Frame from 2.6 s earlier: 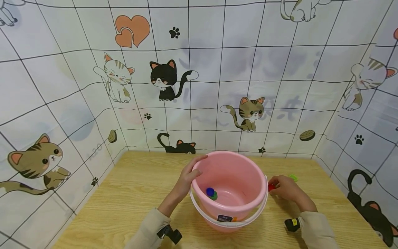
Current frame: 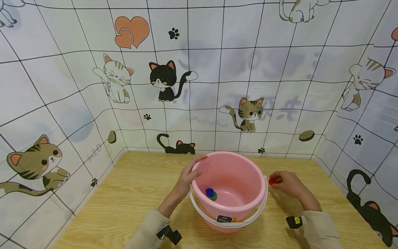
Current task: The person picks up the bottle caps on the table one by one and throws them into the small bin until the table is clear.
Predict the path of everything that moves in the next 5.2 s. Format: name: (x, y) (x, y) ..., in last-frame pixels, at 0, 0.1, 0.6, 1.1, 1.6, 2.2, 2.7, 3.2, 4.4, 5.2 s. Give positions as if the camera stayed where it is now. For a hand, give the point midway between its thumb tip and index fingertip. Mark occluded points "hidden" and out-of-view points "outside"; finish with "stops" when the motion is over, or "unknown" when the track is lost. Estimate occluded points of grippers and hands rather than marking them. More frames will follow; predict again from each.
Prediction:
red bottle cap: (272, 181) (273, 180) (273, 180) (273, 178) (273, 176) (271, 175) (272, 173) (272, 170) (272, 168) (271, 167)
right hand: (274, 182) (274, 182) (274, 181) (274, 180) (274, 178) (272, 177) (272, 176) (272, 173) (272, 170) (271, 169)

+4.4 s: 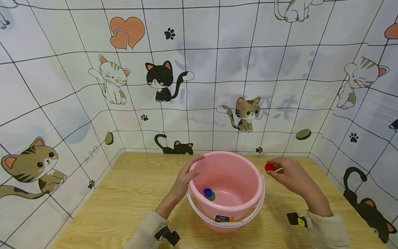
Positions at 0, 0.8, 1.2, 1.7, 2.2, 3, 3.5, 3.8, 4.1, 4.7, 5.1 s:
red bottle cap: (269, 167) (268, 166) (267, 166) (263, 164) (256, 160) (243, 153) (236, 149) (232, 148) (229, 149) (226, 149) (226, 149)
right hand: (269, 169) (268, 168) (267, 168) (262, 166) (256, 162) (242, 156) (236, 152) (232, 151) (230, 152) (226, 150) (226, 150)

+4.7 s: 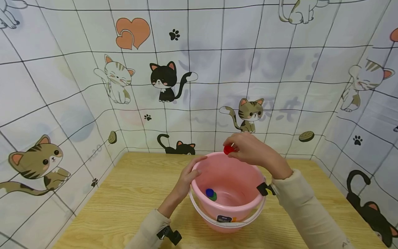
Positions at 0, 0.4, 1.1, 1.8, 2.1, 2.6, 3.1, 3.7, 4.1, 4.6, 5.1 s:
red bottle cap: (229, 149) (229, 150) (230, 150) (229, 150) (229, 150) (222, 202) stops
right hand: (229, 151) (229, 150) (229, 151) (229, 151) (229, 151) (229, 151) (232, 152) (251, 152) (264, 161) (276, 173) (278, 178)

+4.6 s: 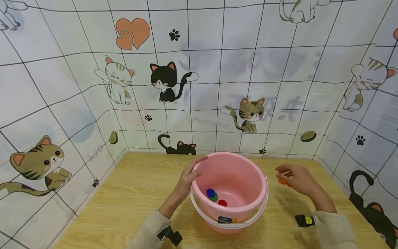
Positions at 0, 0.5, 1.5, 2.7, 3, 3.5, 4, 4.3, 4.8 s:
orange bottle cap: (282, 181) (282, 181) (282, 181) (282, 184) (281, 185) (279, 187) stops
right hand: (277, 173) (280, 179) (279, 182) (279, 185) (280, 185) (281, 187) (279, 188) stops

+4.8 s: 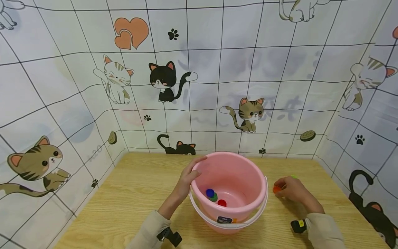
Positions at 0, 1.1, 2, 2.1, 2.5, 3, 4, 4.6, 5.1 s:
orange bottle cap: (277, 189) (277, 188) (278, 184) (278, 184) (278, 180) (279, 176) (280, 172) (280, 169) (281, 168)
right hand: (278, 190) (278, 190) (279, 185) (279, 184) (279, 181) (279, 178) (279, 174) (280, 171) (280, 170)

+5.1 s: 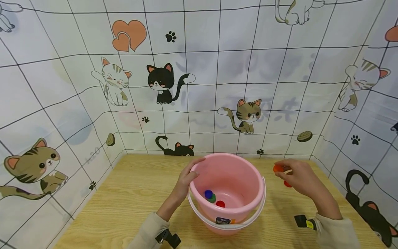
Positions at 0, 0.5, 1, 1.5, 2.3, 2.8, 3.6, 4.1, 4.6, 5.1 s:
orange bottle cap: (278, 169) (276, 168) (272, 164) (269, 159) (257, 150) (249, 146) (238, 145) (233, 147) stops
right hand: (278, 171) (275, 170) (271, 166) (268, 161) (257, 152) (248, 149) (237, 147) (234, 149) stops

